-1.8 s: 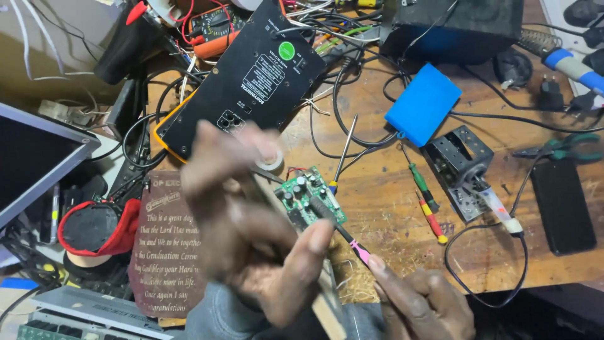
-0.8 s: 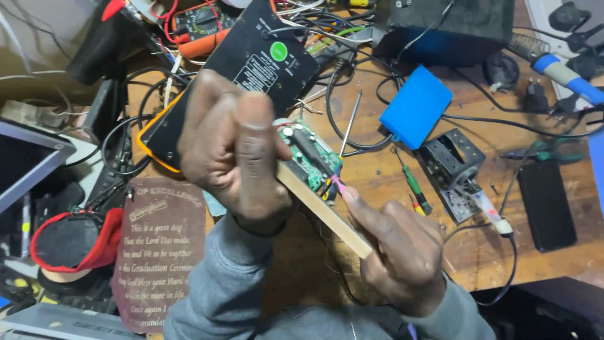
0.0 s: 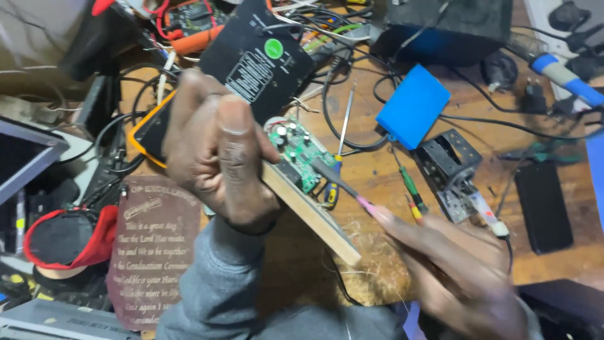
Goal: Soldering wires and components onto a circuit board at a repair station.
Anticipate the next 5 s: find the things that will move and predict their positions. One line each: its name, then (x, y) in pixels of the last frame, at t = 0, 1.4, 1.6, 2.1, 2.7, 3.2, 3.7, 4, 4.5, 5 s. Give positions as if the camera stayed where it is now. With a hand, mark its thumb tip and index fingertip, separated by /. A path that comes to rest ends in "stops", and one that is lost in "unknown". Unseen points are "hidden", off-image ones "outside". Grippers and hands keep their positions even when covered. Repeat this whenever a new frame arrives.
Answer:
wooden panel with circuit boards: (294, 196) (264, 171) (263, 176) (258, 185) (263, 186) (253, 185) (269, 184) (271, 190) (242, 188) (224, 184)
pink and black toothbrush: (365, 204) (372, 201) (356, 179) (377, 138) (403, 133) (404, 138) (342, 176) (343, 180) (428, 114) (330, 100)
left hand: (231, 112)/(269, 161) (203, 107)/(253, 162) (204, 104)/(251, 160) (199, 111)/(247, 165) (200, 116)/(247, 166) (180, 118)/(251, 164) (168, 119)/(260, 160) (178, 119)/(266, 161) (160, 115)/(252, 165) (151, 112)/(240, 165)
right hand: (390, 242)/(380, 212) (395, 216)/(383, 197) (373, 197)/(373, 176) (397, 125)/(391, 117) (431, 120)/(432, 108) (424, 140)/(436, 128) (372, 189)/(359, 176) (375, 207)/(363, 182) (436, 107)/(447, 104) (331, 86)/(342, 86)

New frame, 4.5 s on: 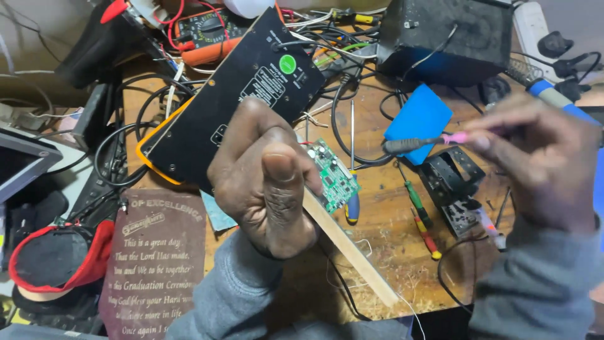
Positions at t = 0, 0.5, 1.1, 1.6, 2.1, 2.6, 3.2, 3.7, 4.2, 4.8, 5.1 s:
wooden panel with circuit boards: (330, 225) (321, 229) (314, 233) (300, 233) (311, 235) (315, 231) (329, 224) (324, 218) (324, 226) (352, 236) (311, 233)
pink and black toothbrush: (455, 138) (359, 120) (354, 127) (387, 70) (366, 183) (357, 183) (359, 173) (364, 203) (434, 212) (368, 256) (368, 256)
white-handled soldering iron: (485, 220) (485, 220) (485, 220) (485, 220) (485, 220) (485, 220) (485, 220) (485, 220) (485, 220) (485, 220) (501, 228)
left hand: (278, 158)/(317, 195) (262, 153)/(304, 194) (250, 160)/(299, 197) (228, 163)/(285, 202) (245, 162)/(296, 199) (257, 158)/(300, 197) (288, 142)/(318, 187) (275, 145)/(312, 179) (277, 142)/(309, 191) (275, 189)/(286, 201) (217, 242)/(251, 201)
right hand: (464, 131)/(474, 129) (365, 109)/(375, 108) (362, 115)/(371, 114) (412, 64)/(413, 61) (399, 209)/(387, 195) (375, 207)/(368, 185) (371, 202)/(373, 186) (373, 225)/(375, 215) (461, 229)/(454, 211) (403, 262)/(400, 255) (496, 245)/(523, 229)

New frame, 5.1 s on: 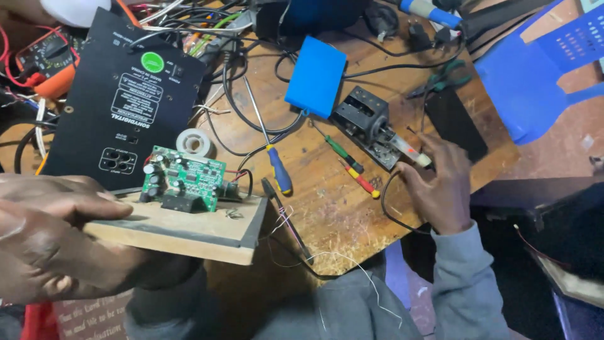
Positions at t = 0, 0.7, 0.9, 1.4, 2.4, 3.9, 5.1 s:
wooden panel with circuit boards: (189, 222) outside (177, 310) (209, 258) stops
white-handled soldering iron: (402, 146) (471, 137) (385, 148) (370, 170) (294, 220) (369, 186) (362, 174)
small piece of sandpaper with blue backing: (134, 237) (134, 237) (134, 237) (134, 237) (238, 226) (230, 248) (217, 250)
left hand: (89, 269)/(127, 213) outside outside/(163, 328) (135, 254)/(106, 260) (259, 270)/(227, 200) (237, 281)/(237, 221) (226, 284)/(215, 226)
right hand: (402, 164)/(419, 141) (478, 182)/(466, 167) (411, 215)/(389, 172) (402, 157)/(360, 185) (268, 261)/(267, 241) (359, 202)/(360, 187) (352, 187)/(350, 166)

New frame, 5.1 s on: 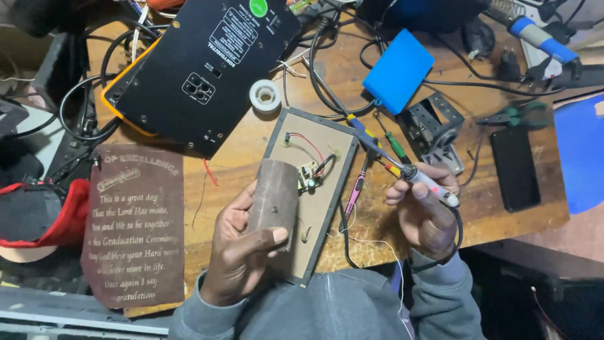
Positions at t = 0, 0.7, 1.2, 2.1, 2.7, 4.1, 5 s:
wooden panel with circuit boards: (307, 194) (307, 194) (307, 194) (307, 194) (300, 194) (276, 269) (301, 207)
white-handled soldering iron: (423, 181) (400, 229) (412, 185) (406, 191) (361, 219) (501, 169) (431, 205)
small piece of sandpaper with blue backing: (274, 201) (285, 210) (292, 215) (243, 229) (201, 163) stops
left hand: (284, 232)/(281, 177) (289, 247)/(296, 185) (291, 252)/(297, 188) (249, 264)/(241, 200) (254, 239)/(245, 227) (242, 271)/(232, 247) (276, 243)/(283, 228)
right hand: (417, 188)/(421, 168) (401, 236)/(400, 222) (424, 189)/(414, 187) (401, 193)/(406, 184) (340, 228)/(343, 208) (501, 190)/(504, 135) (433, 215)/(417, 189)

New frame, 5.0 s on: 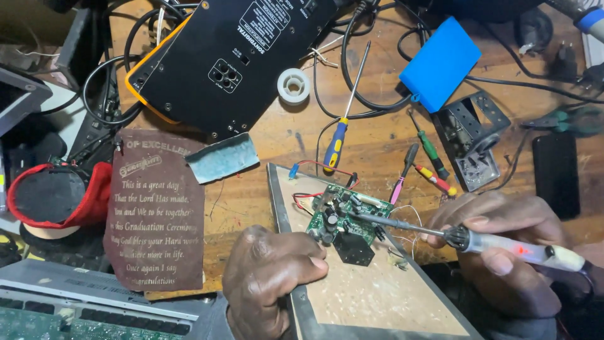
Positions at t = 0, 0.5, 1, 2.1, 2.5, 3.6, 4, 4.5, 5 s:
wooden panel with circuit boards: (359, 269) (370, 257) (368, 257) (369, 256) (367, 256) (360, 260) (361, 256) (362, 257) (366, 253)
white-handled soldering iron: (486, 244) (484, 244) (486, 247) (497, 250) (501, 256) (497, 255) (498, 257) stops
left hand: (316, 290)/(318, 261) (317, 291)/(322, 262) (338, 315)/(321, 262) (325, 303)/(328, 265) (337, 310)/(330, 266) (337, 313)/(329, 266) (332, 307)/(331, 267) (337, 306)/(332, 268) (335, 324)/(335, 268)
right hand: (489, 257)/(469, 222) (491, 255)/(476, 227) (492, 259)/(478, 230) (502, 265)/(444, 249) (485, 234)/(445, 271) (492, 249)/(469, 239) (489, 236)/(445, 263) stops

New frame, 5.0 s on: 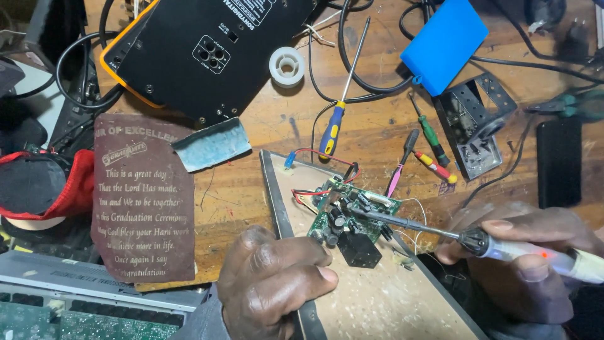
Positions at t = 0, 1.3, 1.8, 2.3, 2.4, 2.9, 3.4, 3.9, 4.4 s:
wooden panel with circuit boards: (361, 266) (361, 266) (361, 264) (361, 253) (359, 238) (379, 150) (366, 193) (362, 197) (365, 189)
white-handled soldering iron: (504, 248) (502, 249) (498, 247) (540, 241) (553, 231) (528, 177) (566, 186) (508, 215) (490, 212)
left hand: (325, 336)/(328, 268) (325, 328)/(328, 269) (331, 319)/(330, 267) (315, 278)/(312, 238) (334, 258)/(313, 205) (369, 158)/(311, 89) (381, 246)/(394, 251) (401, 244)/(400, 248) (398, 243)/(404, 240)
right hand: (491, 229)/(446, 257) (490, 229)/(445, 257) (490, 232)/(451, 238) (569, 253)/(503, 230) (572, 244)/(524, 218) (539, 193)/(534, 156) (603, 217)/(556, 160) (524, 229)/(487, 199) (497, 217)/(473, 191)

